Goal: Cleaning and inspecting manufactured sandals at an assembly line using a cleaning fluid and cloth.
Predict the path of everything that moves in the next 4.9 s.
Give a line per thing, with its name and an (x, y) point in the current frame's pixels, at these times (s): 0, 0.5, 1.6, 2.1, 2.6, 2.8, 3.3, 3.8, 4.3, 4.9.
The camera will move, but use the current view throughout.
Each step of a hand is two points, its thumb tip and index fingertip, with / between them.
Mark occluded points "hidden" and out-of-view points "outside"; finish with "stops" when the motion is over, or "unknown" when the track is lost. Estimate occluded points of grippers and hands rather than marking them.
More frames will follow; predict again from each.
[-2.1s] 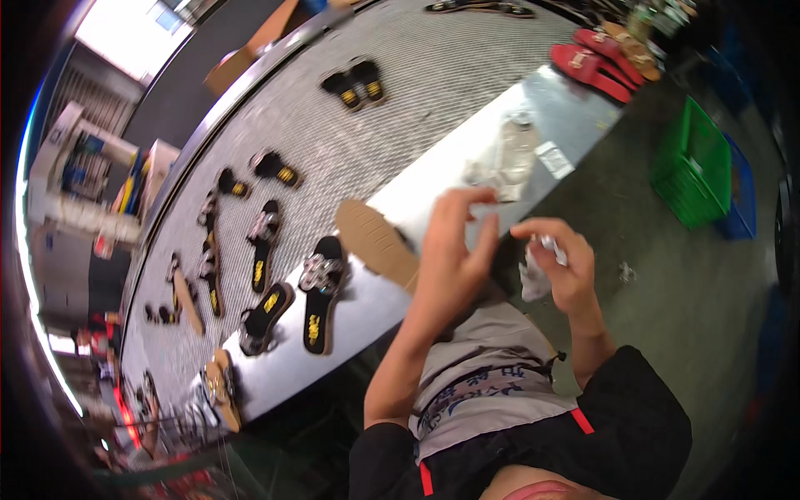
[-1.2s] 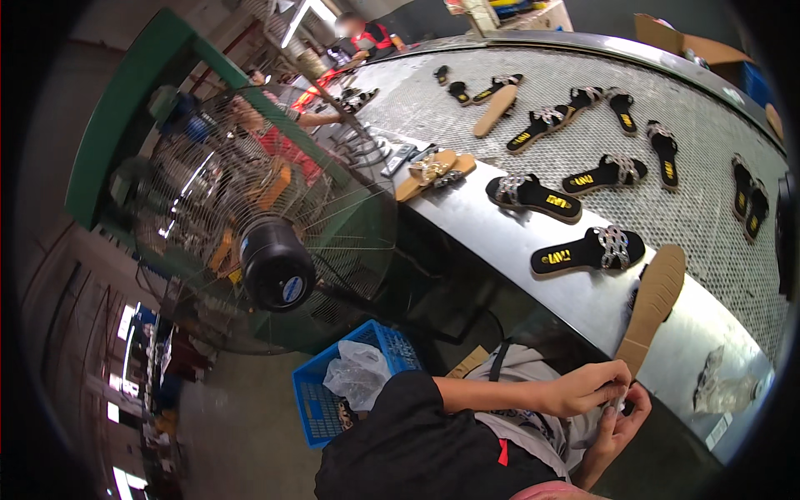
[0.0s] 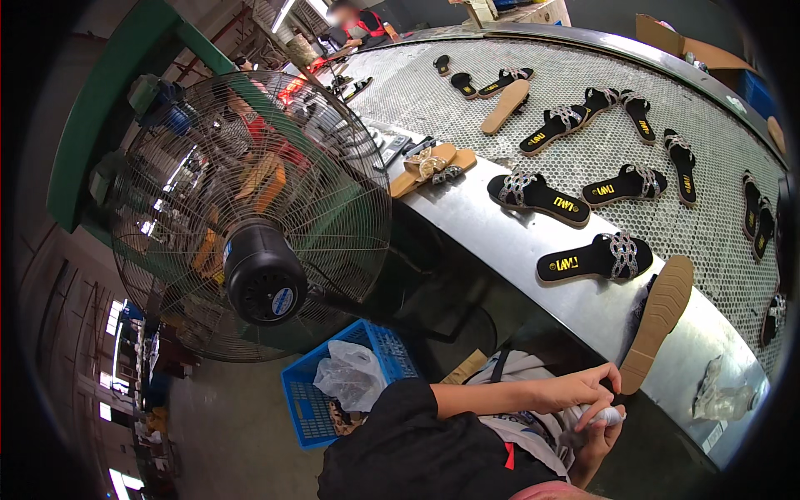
white cleaning cloth: (605, 419) (645, 450) (662, 471) (642, 465) (627, 458) (629, 457) (628, 470) (609, 468) (612, 416) (567, 376)
clear plastic bottle: (730, 401) (730, 401) (702, 438) (623, 443) (605, 442) (607, 440) (729, 421) (734, 368) stops
black rhinestone sandal with tan sole: (656, 322) (656, 322) (656, 322) (656, 322) (656, 322) (656, 322) (656, 322) (656, 322) (590, 334) (544, 349)
left hand: (610, 398)/(614, 395) (704, 389)/(722, 351) (677, 457)/(709, 421) (607, 461)/(631, 435) (608, 458)/(610, 437) (613, 456)/(613, 435) (709, 443)/(741, 398) (713, 320)/(725, 282) (641, 244)/(627, 275) (581, 260)/(574, 289)
right hand: (603, 424)/(603, 411) (674, 461)/(669, 444) (684, 474)/(689, 464) (649, 459)/(656, 448) (635, 454)/(638, 442) (638, 452)/(643, 440) (644, 465)/(649, 456) (626, 463)/(631, 454) (607, 416)/(612, 401) (560, 396)/(564, 364)

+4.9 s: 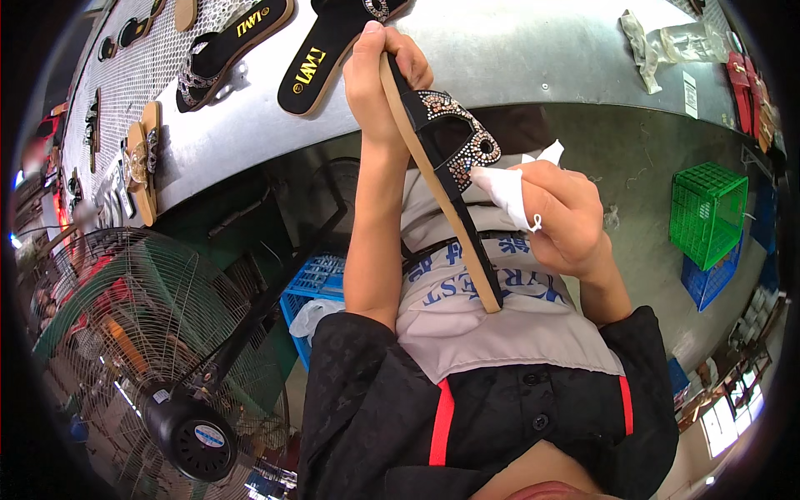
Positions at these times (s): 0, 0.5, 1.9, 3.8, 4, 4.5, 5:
white cleaning cloth: (510, 187) (477, 135) (489, 160) (526, 163) (545, 144) (506, 172) (471, 194)
black rhinestone sandal with tan sole: (441, 179) (460, 179) (470, 190) (460, 180) (451, 182) (442, 197) (441, 200)
left hand: (367, 27)/(398, 69) (387, 9)/(426, 65) (416, 16)/(449, 78) (422, 1)/(454, 51) (384, 120)/(443, 31) (388, 175)/(442, 138) (412, 182)/(454, 138)
right hand: (524, 212)/(492, 181) (499, 168)/(481, 147) (509, 197)/(493, 167) (552, 188)/(533, 150) (562, 176)/(546, 140) (527, 193)/(511, 164) (493, 228)/(493, 202)

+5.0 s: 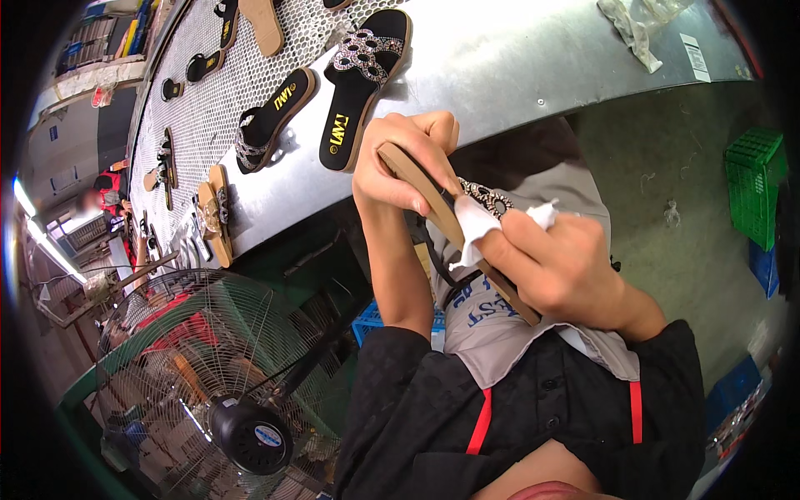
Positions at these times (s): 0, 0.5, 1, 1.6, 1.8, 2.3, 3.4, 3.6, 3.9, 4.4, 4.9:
white cleaning cloth: (476, 225) (465, 206) (478, 230) (470, 224) (458, 206) (485, 257) (467, 245) (466, 256) (463, 248) (608, 77) (492, 55)
black rhinestone sandal with tan sole: (458, 232) (464, 239) (455, 231) (448, 231) (452, 234) (442, 236) (446, 230) (440, 234) (445, 230) (456, 233) (459, 175)
left hand: (419, 223)/(451, 180) (431, 226)/(462, 181) (415, 227)/(447, 188) (403, 229)/(437, 185) (404, 228)/(441, 185) (362, 219)/(404, 197) (391, 222)/(435, 195) (389, 229)/(433, 202) (392, 221)/(435, 202) (371, 205)/(400, 194) (378, 183)/(395, 144)
right hand: (502, 251)/(494, 230) (500, 251)/(487, 227) (505, 260)/(490, 240) (501, 247)/(482, 225) (496, 240)/(471, 218) (517, 275)/(486, 255) (493, 271)/(479, 256) (499, 278)/(484, 265) (500, 280)/(478, 265) (599, 77)/(580, 23) (509, 257)/(493, 190)

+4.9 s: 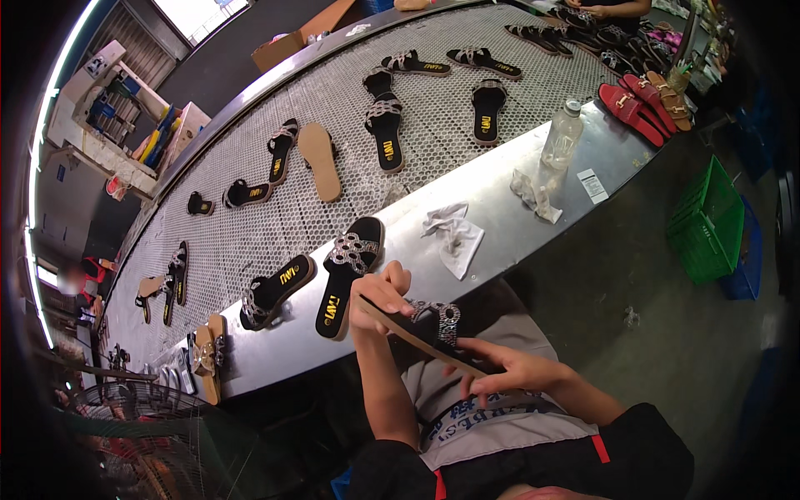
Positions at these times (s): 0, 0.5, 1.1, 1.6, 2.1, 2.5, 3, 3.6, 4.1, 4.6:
black rhinestone sandal with tan sole: (428, 334) (403, 51) (452, 27) stops
black rhinestone sandal with tan sole: (348, 275) (348, 275) (348, 275) (348, 275) (348, 275) (348, 275) (348, 275) (348, 275) (348, 275) (307, 279)
black rhinestone sandal with tan sole: (488, 110) (488, 110) (488, 110) (488, 110) (385, 159) (333, 160) (232, 229) (272, 158) (340, 130) (341, 79)
black rhinestone sandal with tan sole: (485, 60) (485, 60) (493, 76) (309, 146) (266, 157) (266, 157) (266, 157) (266, 157) hidden hidden
black rhinestone sandal with tan sole: (385, 130) (385, 130) (393, 126) (260, 157) (234, 159) (234, 159) (234, 159) (234, 159) hidden hidden
black rhinestone sandal with tan sole: (378, 82) (378, 82) (378, 82) (289, 119) (246, 132) (246, 132) hidden hidden hidden hidden
black rhinestone sandal with tan sole: (320, 160) (320, 160) (320, 160) (244, 183) (231, 179) stops
left hand: (377, 338)/(387, 314) (330, 78)/(340, 84) (414, 157)/(418, 139) (277, 190)/(278, 184) (345, 213)/(344, 195) (283, 232)/(302, 196) (217, 237)/(226, 205) (261, 242)/(286, 186) (308, 241)/(306, 212) (318, 281)/(290, 258)
right hand: (468, 382)/(452, 343) (416, 86)/(415, 59) (484, 79)/(502, 73) (283, 175)/(292, 171) (369, 174)/(383, 172) (291, 183)/(303, 173) (311, 197)/(293, 184) (352, 127)/(324, 116) (386, 98)/(365, 107) (365, 165)/(363, 157)

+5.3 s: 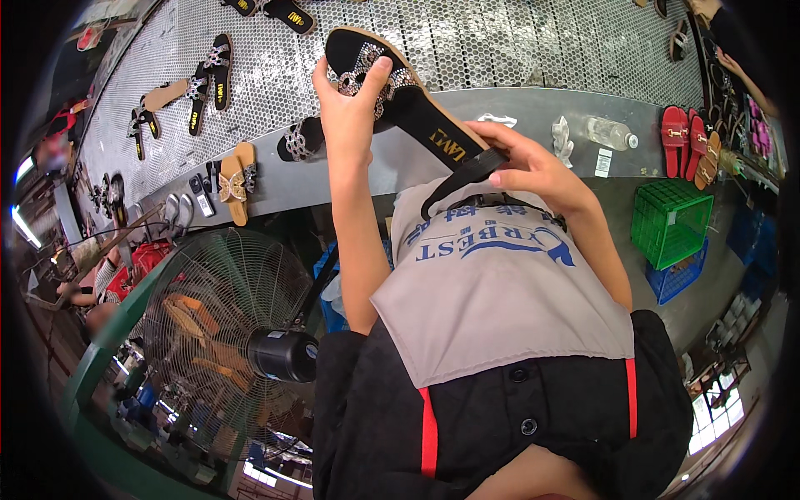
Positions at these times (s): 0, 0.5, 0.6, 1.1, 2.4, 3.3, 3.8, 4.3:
black rhinestone sandal with tan sole: (406, 100) (382, 86) (383, 86) (421, 164) (369, 18) (352, 92) (358, 87) outside
left hand: (385, 60)/(332, 59) (343, 43)/(291, 49) (350, 49)/(288, 54) (287, 93)/(335, 46) (337, 23)/(352, 5) (288, 30)/(328, 5) (309, 22)/(345, 29) (349, 60)/(375, 68)
right hand: (493, 181)/(463, 131) (488, 155)/(474, 108) (488, 160)/(472, 101) (486, 203)/(460, 175) (430, 121)/(416, 105) (461, 139)/(415, 150) (468, 136)/(428, 149) outside

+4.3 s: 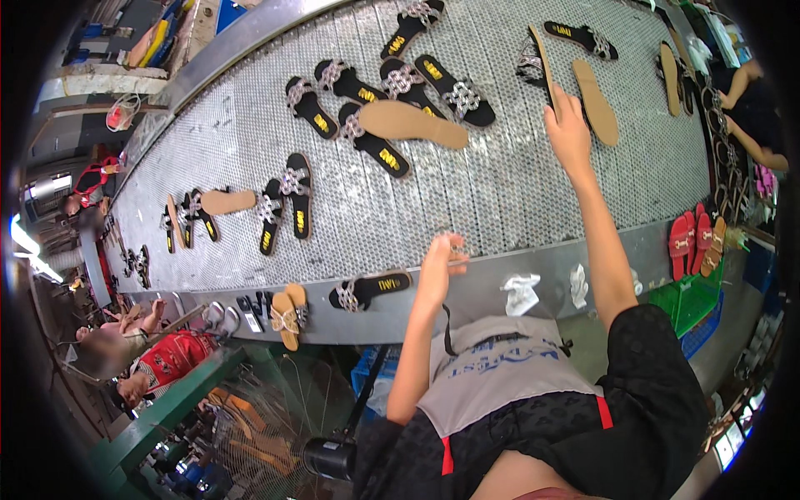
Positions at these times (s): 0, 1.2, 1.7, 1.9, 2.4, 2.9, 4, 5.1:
black rhinestone sandal with tan sole: (540, 62) (492, 166) (492, 166) (492, 166) (492, 166) (492, 166) (492, 166) hidden
black rhinestone sandal with tan sole: (369, 291) (369, 291) (350, 290) (348, 278) (380, 346) (360, 430) (360, 410) (421, 345)
black rhinestone sandal with tan sole: (455, 90) (475, 342) (503, 335) (520, 317) (506, 297) (496, 299) (499, 294) (433, 232)
left hand: (437, 240)/(454, 240) (441, 347)/(438, 332) (394, 292)/(387, 277) (379, 272)/(375, 257) (366, 341)/(345, 333) (315, 428)/(286, 401) (304, 390)/(302, 369) (408, 334)/(406, 317)
right hand: (537, 112)/(543, 96) (491, 364)/(489, 350) (518, 355)/(525, 341) (530, 346)/(532, 331) (513, 329)/(509, 318) (500, 336)/(498, 325) (489, 340)/(488, 325) (439, 331)/(435, 324)

